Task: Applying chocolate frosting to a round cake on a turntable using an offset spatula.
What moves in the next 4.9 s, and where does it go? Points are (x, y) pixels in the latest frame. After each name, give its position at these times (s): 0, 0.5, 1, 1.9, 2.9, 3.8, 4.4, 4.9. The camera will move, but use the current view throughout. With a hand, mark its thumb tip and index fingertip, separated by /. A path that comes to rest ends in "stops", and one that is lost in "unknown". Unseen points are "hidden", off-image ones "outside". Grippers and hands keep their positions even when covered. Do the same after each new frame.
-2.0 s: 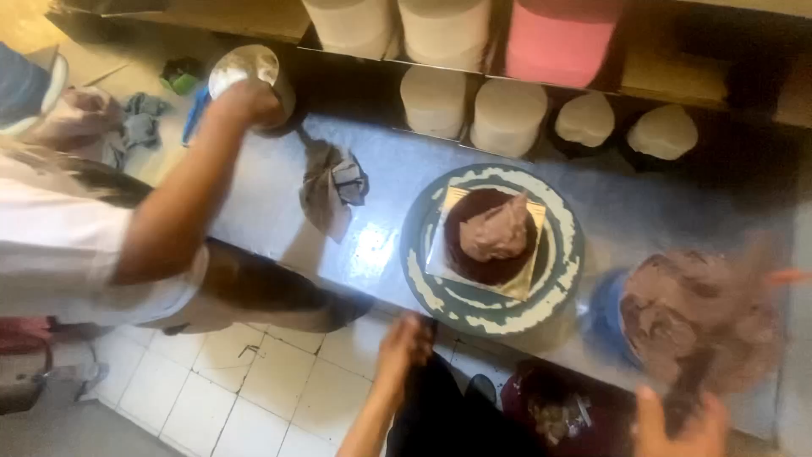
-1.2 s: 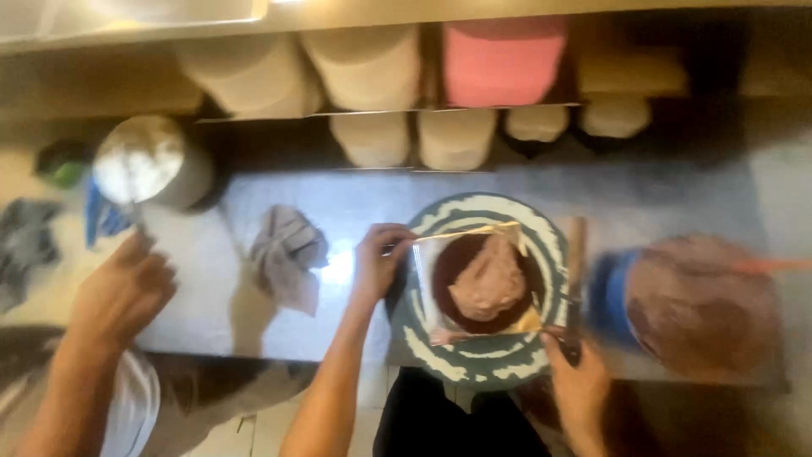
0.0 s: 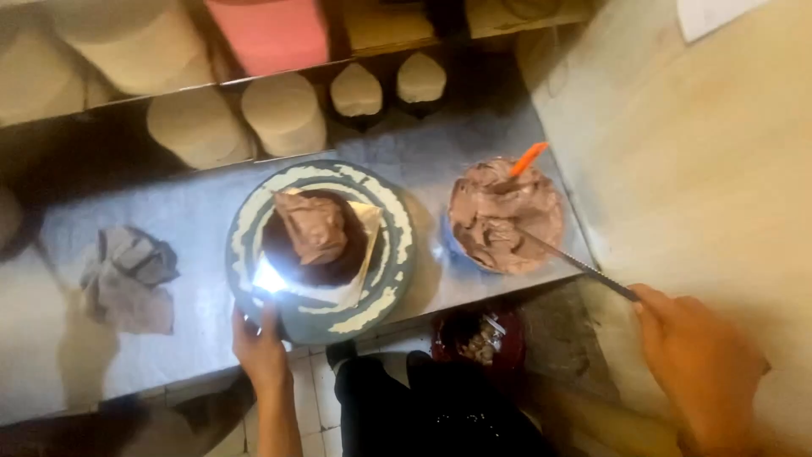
green and cream cake turntable: (321, 251) (316, 250) (331, 242) (328, 239) (322, 229) (323, 236) (320, 232) (328, 239)
round chocolate cake on gold board: (313, 237) (307, 237) (322, 228) (315, 222) (313, 215) (315, 222) (312, 218) (325, 223)
metal offset spatula with dark handle: (581, 267) (562, 287) (423, 235) (357, 194) (371, 256) (386, 264) (398, 253) (386, 268)
left hand: (271, 303)/(251, 290) (278, 309)/(251, 298) (282, 305)/(262, 299) (276, 307)/(248, 300) (267, 306)/(257, 303) (287, 320)/(280, 305) (272, 315)/(254, 302) (269, 312)/(244, 300)
right hand: (627, 292)/(627, 279) (602, 298)/(598, 290) (478, 287)/(468, 254) (401, 223)/(392, 194) (415, 279)/(387, 257) (434, 300)/(406, 274) (438, 288)/(413, 259) (437, 303)/(408, 276)

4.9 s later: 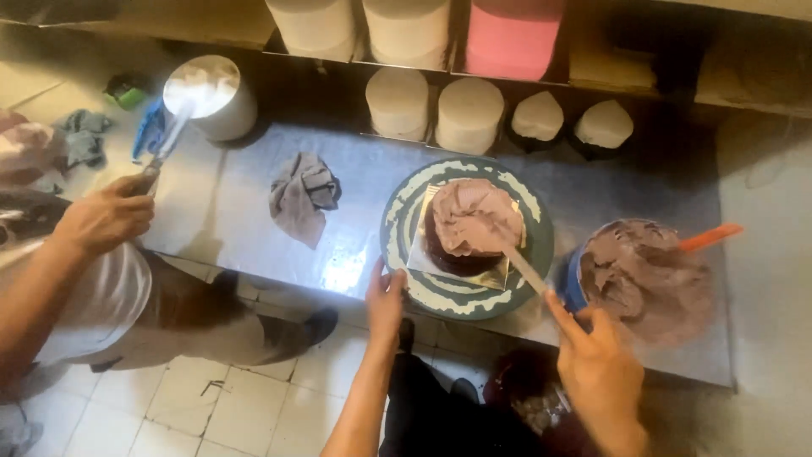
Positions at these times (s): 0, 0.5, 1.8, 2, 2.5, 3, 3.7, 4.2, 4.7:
metal offset spatula with dark handle: (533, 279) (526, 288) (522, 285) (525, 294) (527, 293) (556, 268) (527, 271) (520, 276) (514, 275)
left hand: (401, 273)/(384, 255) (412, 288)/(403, 277) (415, 292)/(403, 283) (409, 290)/(404, 281) (412, 289)/(408, 279) (437, 302)/(430, 296) (420, 288)/(427, 289) (476, 329)/(480, 329) (425, 291)/(433, 298)
right hand: (566, 332)/(552, 295) (558, 337)/(544, 303) (564, 343)/(553, 304) (578, 344)/(550, 308) (571, 344)/(556, 303) (577, 334)/(571, 297) (554, 339)/(548, 300) (545, 342)/(538, 300) (539, 339)/(537, 297)

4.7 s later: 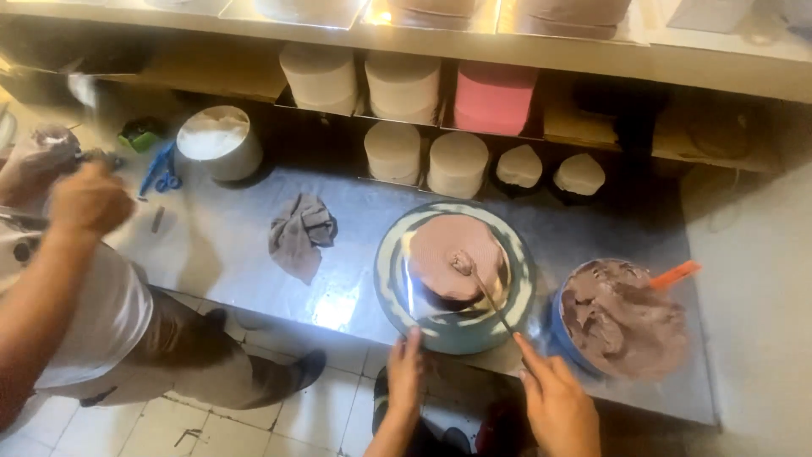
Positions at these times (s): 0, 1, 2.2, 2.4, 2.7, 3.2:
metal offset spatula with dark handle: (497, 314) (492, 320) (706, 449) (722, 406) (685, 427) hidden
left hand: (414, 331)/(422, 339) (466, 372)/(472, 368) (522, 408)/(533, 395) (538, 405)/(543, 374) (574, 392)/(556, 353) (564, 390)/(553, 356)
right hand: (522, 375)/(518, 334) (511, 376)/(509, 336) outside (768, 445)/(777, 455) outside/(727, 453) outside

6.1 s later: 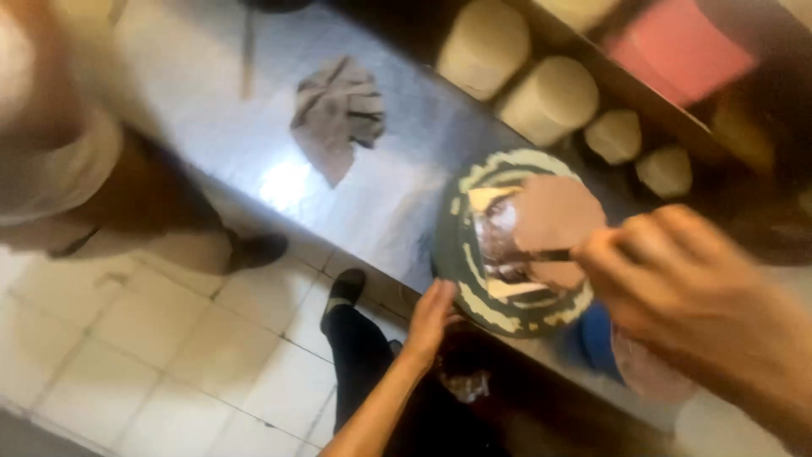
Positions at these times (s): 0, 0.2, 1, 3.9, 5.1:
green and cream cake turntable: (520, 244) (503, 234) (491, 239) (516, 232) (513, 270)
round chocolate cake on gold board: (548, 230) (523, 221) (502, 226) (541, 229) (509, 260)
metal offset spatula with dark handle: hidden (670, 311) (611, 397) hidden (609, 304)
left hand: (458, 292)/(461, 280) (432, 301)/(449, 299) (568, 383)/(570, 331) (467, 288)/(467, 273) (470, 206)/(471, 188)

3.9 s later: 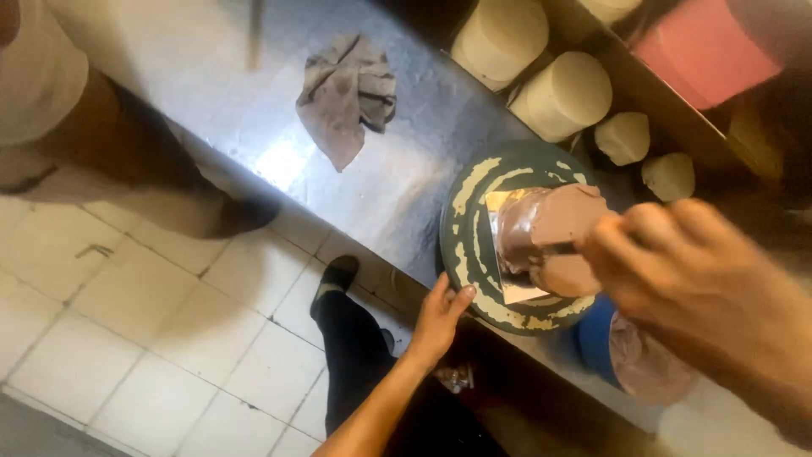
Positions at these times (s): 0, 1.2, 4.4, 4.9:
green and cream cake turntable: (527, 237) (518, 276) (540, 236) (539, 236)
round chocolate cake on gold board: (553, 237) (516, 265) (570, 233) (566, 230)
metal offset spatula with dark handle: hidden (612, 325) (579, 245) (669, 334)
left hand: (471, 289)/(472, 273) (486, 203)/(489, 185) (488, 266)/(480, 247) (497, 286)/(497, 270)

